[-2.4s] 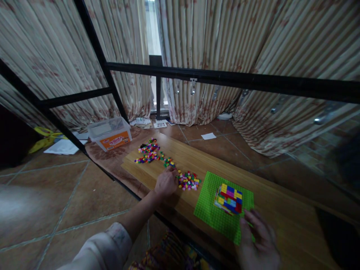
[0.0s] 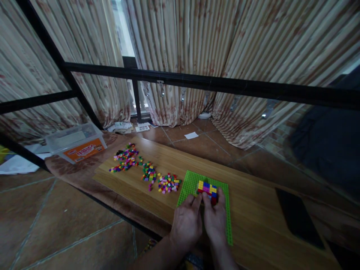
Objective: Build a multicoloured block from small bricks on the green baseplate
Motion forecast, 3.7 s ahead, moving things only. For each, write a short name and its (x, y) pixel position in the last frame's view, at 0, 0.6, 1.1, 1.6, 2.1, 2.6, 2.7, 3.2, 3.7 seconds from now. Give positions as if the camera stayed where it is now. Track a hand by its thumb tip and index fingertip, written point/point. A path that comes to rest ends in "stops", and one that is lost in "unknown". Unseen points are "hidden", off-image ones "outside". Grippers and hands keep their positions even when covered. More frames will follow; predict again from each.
left hand: (199, 212)/(204, 195) (197, 213)/(203, 196) (160, 213)/(165, 202) (139, 191)/(143, 185) (146, 183)/(149, 181) (146, 185)/(147, 186) (145, 186)/(147, 187) (193, 196)/(198, 198) (198, 192)/(198, 186)
right hand: (207, 194)/(217, 185) (207, 192)/(216, 187) (239, 225)/(239, 218) unknown

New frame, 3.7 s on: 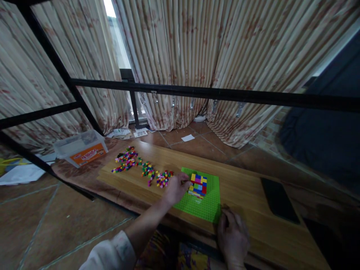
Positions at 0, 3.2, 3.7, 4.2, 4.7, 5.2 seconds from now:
small orange brick: hidden hidden hidden hidden (165, 203) (165, 211)
left hand: (191, 184)/(191, 179) (150, 181)/(150, 181) (150, 179)/(149, 179) (155, 189)/(156, 192) (160, 208)/(160, 205) (162, 208)/(162, 209)

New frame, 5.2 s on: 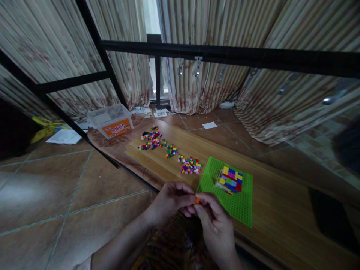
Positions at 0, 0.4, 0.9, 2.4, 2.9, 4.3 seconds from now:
small orange brick: (197, 200) (211, 200) (231, 182) hidden (219, 189) hidden
green and yellow brick piece: (186, 185) (181, 180) (173, 163) stops
left hand: (198, 198)/(195, 198) (184, 178)/(182, 178) (173, 165)/(175, 162) (205, 189)/(212, 183) (206, 192)/(213, 185) (218, 192)/(223, 177)
right hand: (197, 205)/(195, 199) (214, 205)/(212, 196) (234, 186)/(231, 182) (211, 196)/(212, 191) (221, 193)/(218, 190) (227, 174)/(240, 170)

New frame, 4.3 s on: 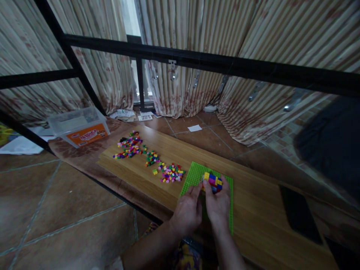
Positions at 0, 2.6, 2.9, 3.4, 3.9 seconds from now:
left hand: (199, 202)/(204, 185) (179, 204)/(183, 194) (149, 192)/(155, 184) (167, 173)/(171, 173) (178, 176)/(179, 178)
right hand: (207, 181)/(220, 175) (203, 201)/(213, 190) stops

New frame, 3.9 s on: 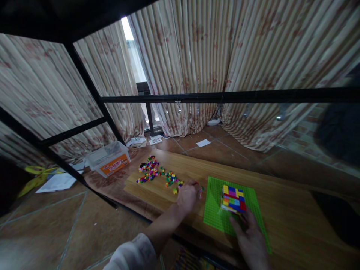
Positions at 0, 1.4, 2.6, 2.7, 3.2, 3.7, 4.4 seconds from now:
small pink brick: hidden hidden (224, 204) (227, 206) (236, 205) hidden hidden
left hand: (199, 192)/(200, 194) (194, 191)/(191, 178) (223, 206)/(226, 205) (226, 208)/(228, 207) (235, 207)/(239, 205) (234, 209)/(235, 202) (230, 210)/(230, 197)
right hand: (232, 216)/(239, 206) (233, 217)/(241, 206) (234, 217)/(240, 203) (234, 217)/(240, 203) (234, 218)/(240, 203) (235, 218)/(240, 202) (239, 201)/(238, 196)

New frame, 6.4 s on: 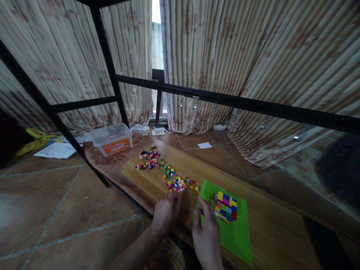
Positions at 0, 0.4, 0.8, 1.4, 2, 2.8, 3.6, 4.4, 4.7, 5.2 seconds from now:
small yellow brick: (196, 188) (196, 189) (196, 189) (191, 191) (188, 186) (230, 214) (225, 210) hidden hidden hidden
small purple brick: hidden hidden hidden hidden (170, 200) (191, 195) (219, 222) (218, 218) (209, 208) (220, 207)
left hand: (178, 201)/(179, 199) (168, 199)/(171, 197) (170, 201)/(172, 197) (176, 198)/(178, 199) (171, 204)/(172, 201) (191, 198)/(195, 199) (221, 228)/(224, 210) (218, 226)/(223, 210) (215, 212)/(215, 208) (222, 210)/(221, 207)
right hand: (201, 211)/(200, 198) (197, 192)/(194, 179) (198, 193)/(198, 181) (194, 194)/(192, 187) (190, 187)/(187, 181) (234, 222)/(228, 213) (230, 216)/(227, 209) (228, 208)/(236, 203) (231, 211)/(236, 205) (236, 220)/(237, 212)

